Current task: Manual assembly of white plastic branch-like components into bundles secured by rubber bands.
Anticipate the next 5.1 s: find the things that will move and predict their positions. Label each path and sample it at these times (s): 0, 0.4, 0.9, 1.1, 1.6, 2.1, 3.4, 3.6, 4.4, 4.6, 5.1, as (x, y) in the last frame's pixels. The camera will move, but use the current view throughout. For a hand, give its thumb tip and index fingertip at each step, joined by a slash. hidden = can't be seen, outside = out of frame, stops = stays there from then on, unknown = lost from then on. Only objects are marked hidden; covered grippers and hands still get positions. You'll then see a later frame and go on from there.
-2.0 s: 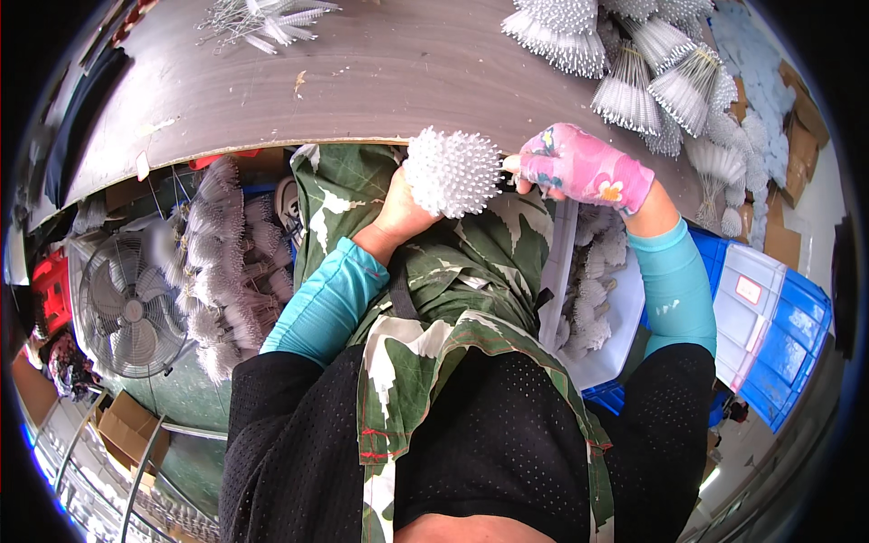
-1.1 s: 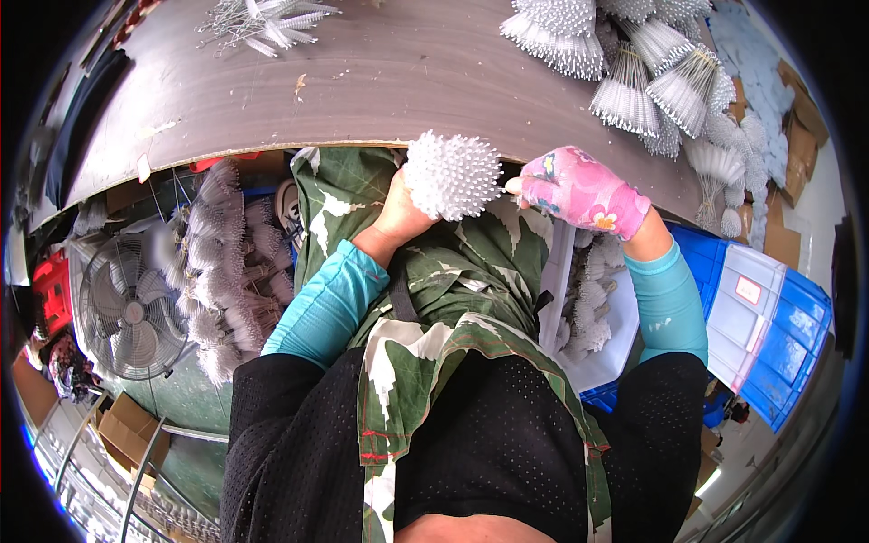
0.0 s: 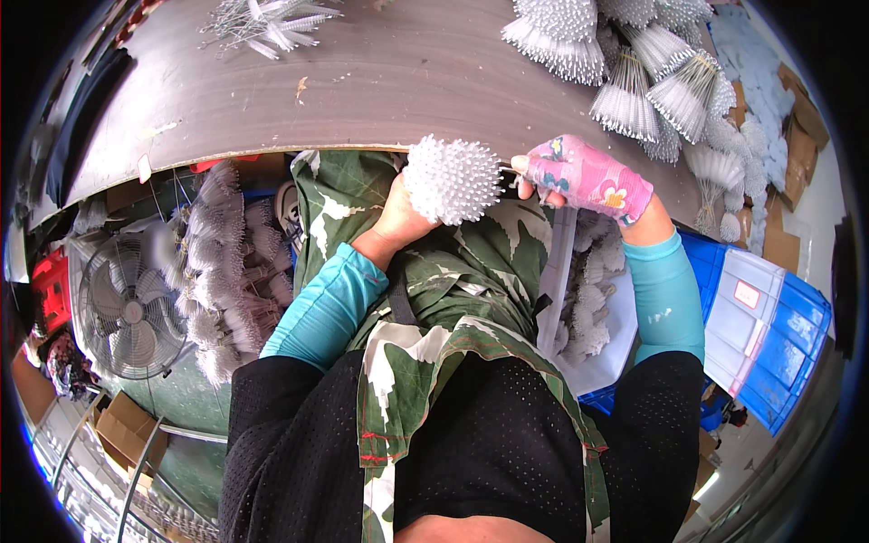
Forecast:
bundle of white bristled stems: (451, 181) (455, 180) (458, 179) (458, 179) (459, 182) (461, 179) (459, 177) (460, 176) (466, 173) stops
small metal thread snips: (508, 168) (508, 172) (507, 177) (505, 177) (504, 178) (577, 147) (499, 207) (495, 206) hidden hidden hidden
right hand: (514, 168)/(532, 197) (508, 172)/(527, 197) (507, 178)/(533, 201) (506, 179)/(527, 201) (504, 176)/(527, 200) (585, 133)/(561, 168) (501, 200)/(508, 232) (497, 197)/(505, 230) (504, 198)/(530, 200) stops

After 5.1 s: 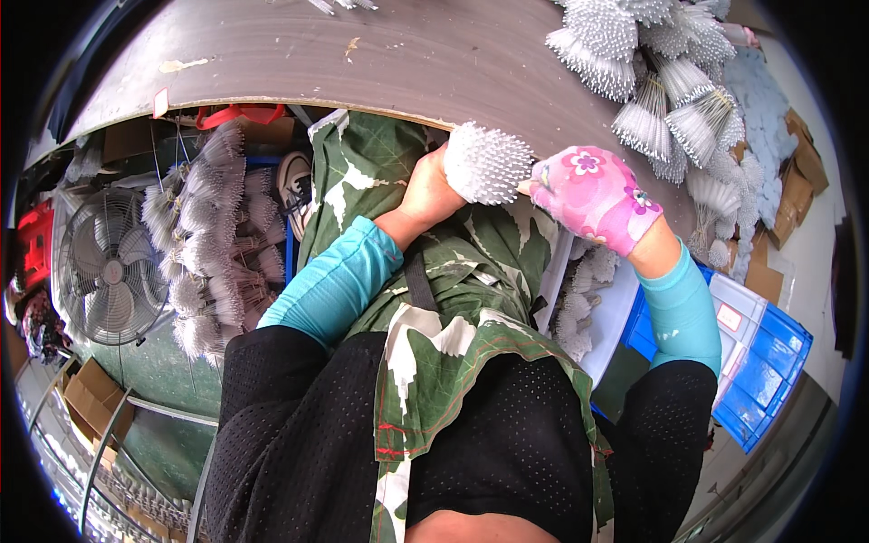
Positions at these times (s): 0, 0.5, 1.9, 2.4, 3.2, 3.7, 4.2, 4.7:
right hand: (529, 189)/(551, 189) (512, 190)/(532, 216) (516, 193)/(528, 215) (515, 194)/(512, 230) (516, 196)/(518, 225) (512, 198)/(520, 222) (512, 201)/(533, 197) (512, 204)/(533, 197)

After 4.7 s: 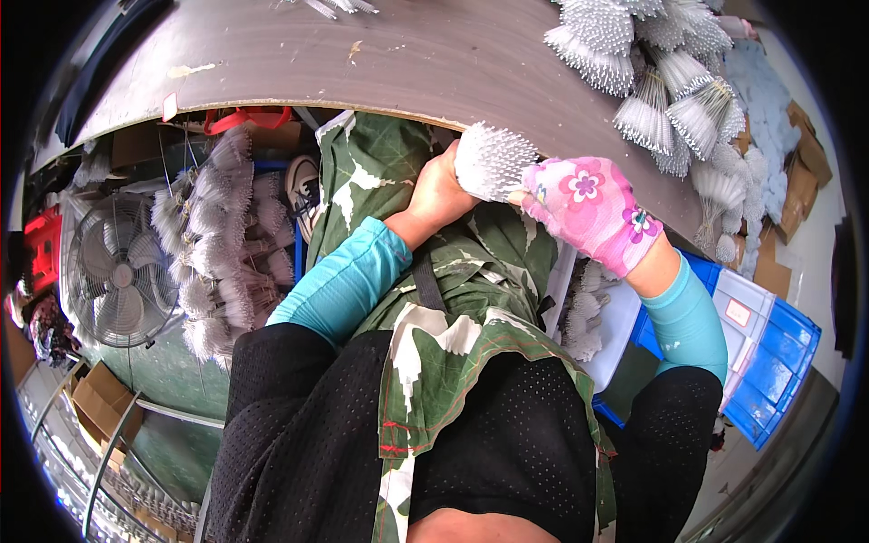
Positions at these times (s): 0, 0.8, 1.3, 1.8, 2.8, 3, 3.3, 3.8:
right hand: (517, 200)/(538, 193) (519, 198)/(529, 233) (512, 191)/(511, 227) (513, 198)/(518, 231) (515, 207)/(538, 211) (521, 201)/(542, 206) (528, 195)/(546, 198) (527, 189)/(551, 199)

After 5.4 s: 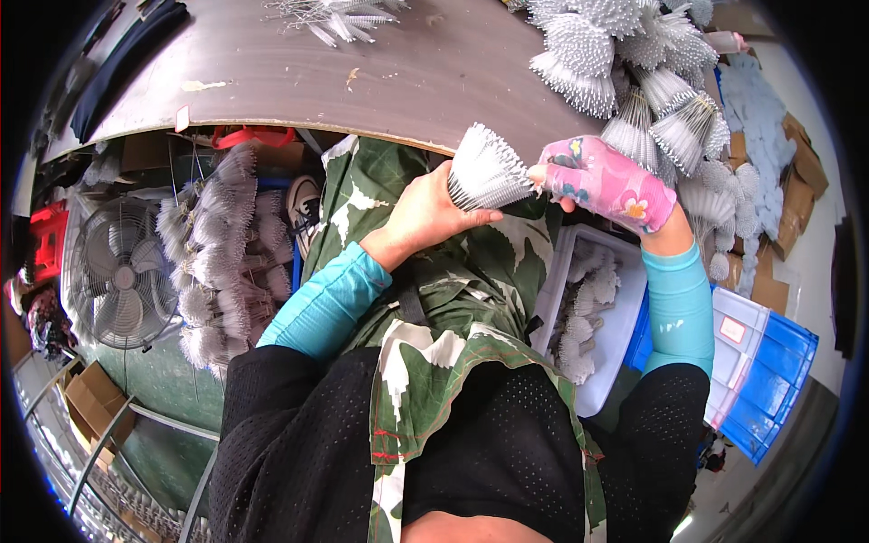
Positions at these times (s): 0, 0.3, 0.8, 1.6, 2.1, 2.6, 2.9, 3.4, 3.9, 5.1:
right hand: (534, 172)/(547, 191) (532, 180)/(546, 194) (522, 181)/(540, 194) (525, 185)/(539, 197) (531, 185)/(543, 193) (523, 186)/(538, 177) (528, 187)/(541, 178) (529, 186)/(541, 177) (524, 177)/(531, 173) (527, 177)/(528, 188)

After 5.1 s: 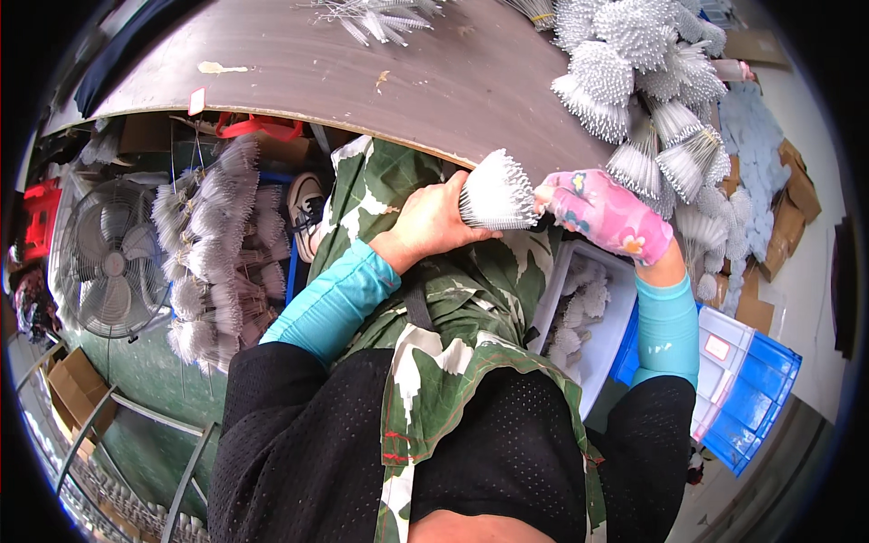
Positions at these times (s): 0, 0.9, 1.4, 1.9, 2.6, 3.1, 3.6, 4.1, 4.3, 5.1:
bundle of white bristled stems: (497, 193) (495, 194) (494, 195) (467, 171) (471, 170) (460, 181) (479, 176) (476, 175) (476, 172) (473, 169)
small metal thread snips: (539, 202) (528, 203) (526, 190) (640, 41) (507, 114) (469, 149) outside (553, 103) (561, 166) (538, 171)
right hand: (544, 198)/(542, 208) (542, 212)/(529, 198) (521, 202)/(508, 176) (582, 50)/(577, 33) (480, 120)/(474, 105) (463, 162)/(459, 134) outside (526, 107)/(512, 92) (541, 173)/(526, 161) (512, 172)/(514, 161)

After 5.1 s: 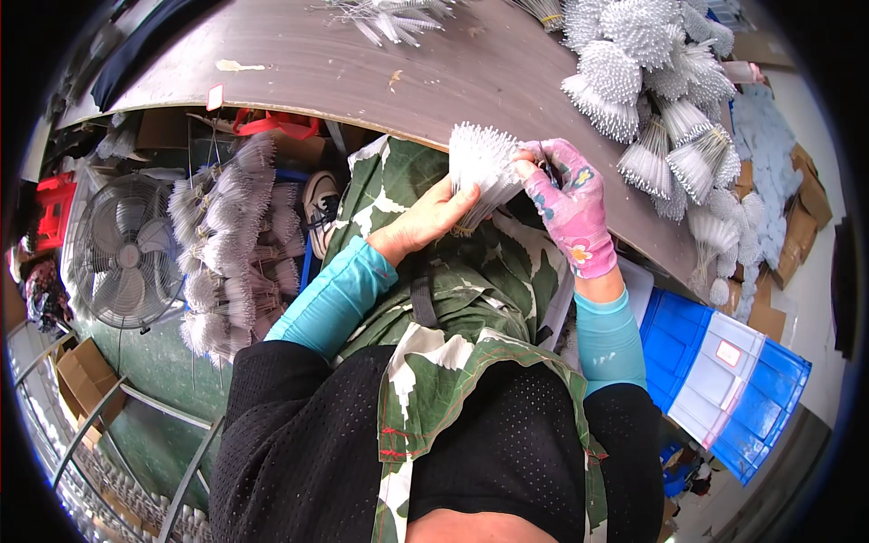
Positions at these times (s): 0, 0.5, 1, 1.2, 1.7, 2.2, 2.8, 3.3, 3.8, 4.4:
bundle of white bristled stems: (483, 166) (493, 173) (501, 181) (500, 180) (501, 181) stops
small metal thread snips: (547, 167) (563, 173) (556, 202) (553, 207) (595, 194) (582, 216) (538, 203) (537, 207) (541, 201) (549, 218)
left hand: (479, 192)/(484, 178) (500, 208)/(504, 194) (512, 227)/(503, 185) (511, 228)/(502, 185) (504, 226)/(501, 185) (500, 223)/(505, 187) (502, 227)/(501, 179) (505, 227)/(500, 179) (504, 230)/(498, 179) (502, 224)/(488, 175)
right hand: (521, 167)/(523, 157) (534, 173)/(535, 164) (533, 205)/(539, 189) (530, 211)/(532, 189) (565, 190)/(561, 182) (580, 194)/(555, 206) (535, 201)/(554, 205) (540, 213)/(549, 195) (541, 198)/(564, 208) (560, 216)/(550, 234)

